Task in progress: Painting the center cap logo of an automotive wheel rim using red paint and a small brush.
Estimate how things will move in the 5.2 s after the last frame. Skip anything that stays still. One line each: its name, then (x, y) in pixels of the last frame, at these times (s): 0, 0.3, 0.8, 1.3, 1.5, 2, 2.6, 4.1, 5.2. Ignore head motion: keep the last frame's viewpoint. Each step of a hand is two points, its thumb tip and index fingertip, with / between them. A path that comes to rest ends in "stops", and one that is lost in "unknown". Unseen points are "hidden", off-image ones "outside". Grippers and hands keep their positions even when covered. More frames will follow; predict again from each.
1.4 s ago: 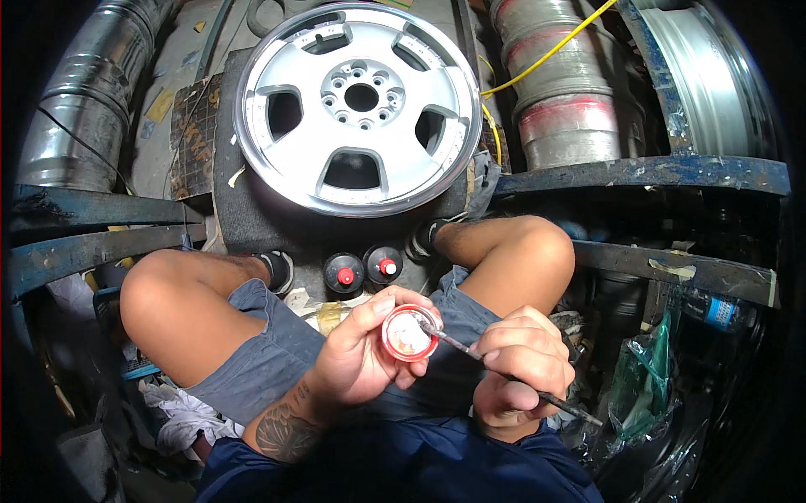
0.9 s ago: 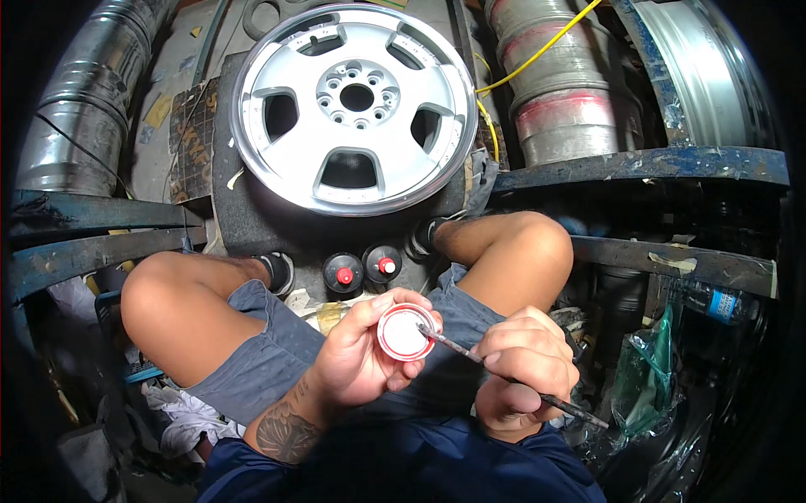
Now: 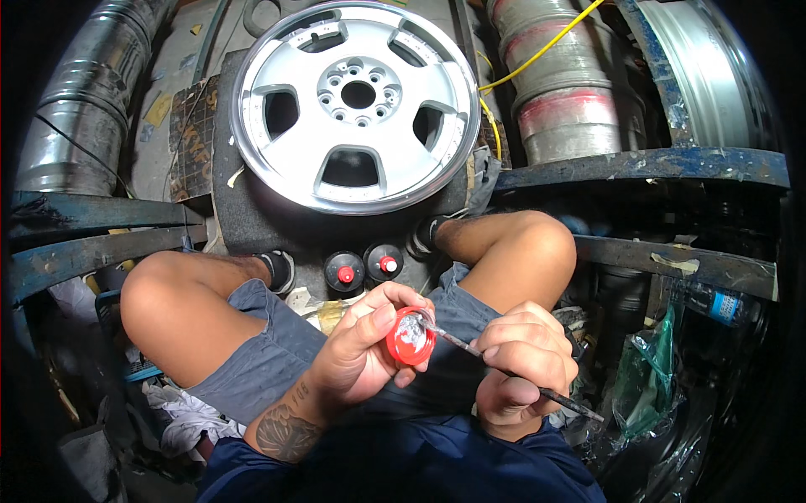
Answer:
small red cap with silver paint: (411, 336) (409, 337) (414, 341) (416, 343) (415, 345) (420, 347) (420, 347) (424, 346) (417, 347)
thin dark paintbrush: (511, 371) (518, 359) (523, 351) (527, 358) (536, 340) (533, 303) (528, 293) (512, 399) (510, 389)
left hand: (381, 302)/(416, 302) (384, 305)/(415, 305) (389, 302)/(426, 313) (394, 304)/(431, 315) (394, 302)/(429, 317) (397, 303)/(428, 322) (396, 302)/(426, 319) (401, 310)/(428, 314) (397, 314)/(421, 314)
right hand: (501, 398)/(492, 350) (534, 399)/(499, 348) (553, 376)/(506, 343) (543, 385)/(504, 346) (573, 353)/(521, 328) (590, 295)/(534, 292) (590, 281)/(535, 282) (470, 440)/(486, 370) (489, 443)/(482, 371)

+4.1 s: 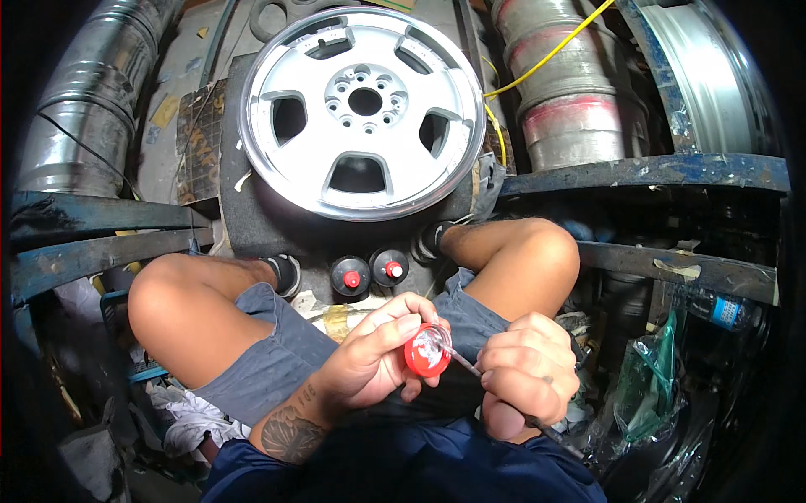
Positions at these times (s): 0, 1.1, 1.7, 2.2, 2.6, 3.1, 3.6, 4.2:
thin dark paintbrush: (514, 402) (512, 393) (517, 395) (516, 388) (523, 375) (536, 320) (536, 302) (535, 363)
right hand: (473, 442)/(488, 374) (490, 445)/(485, 376) (512, 444)/(500, 379) (495, 437)/(491, 373) (511, 416)/(496, 360) (579, 329)/(533, 311) (592, 291)/(545, 293) (535, 394)/(508, 347)

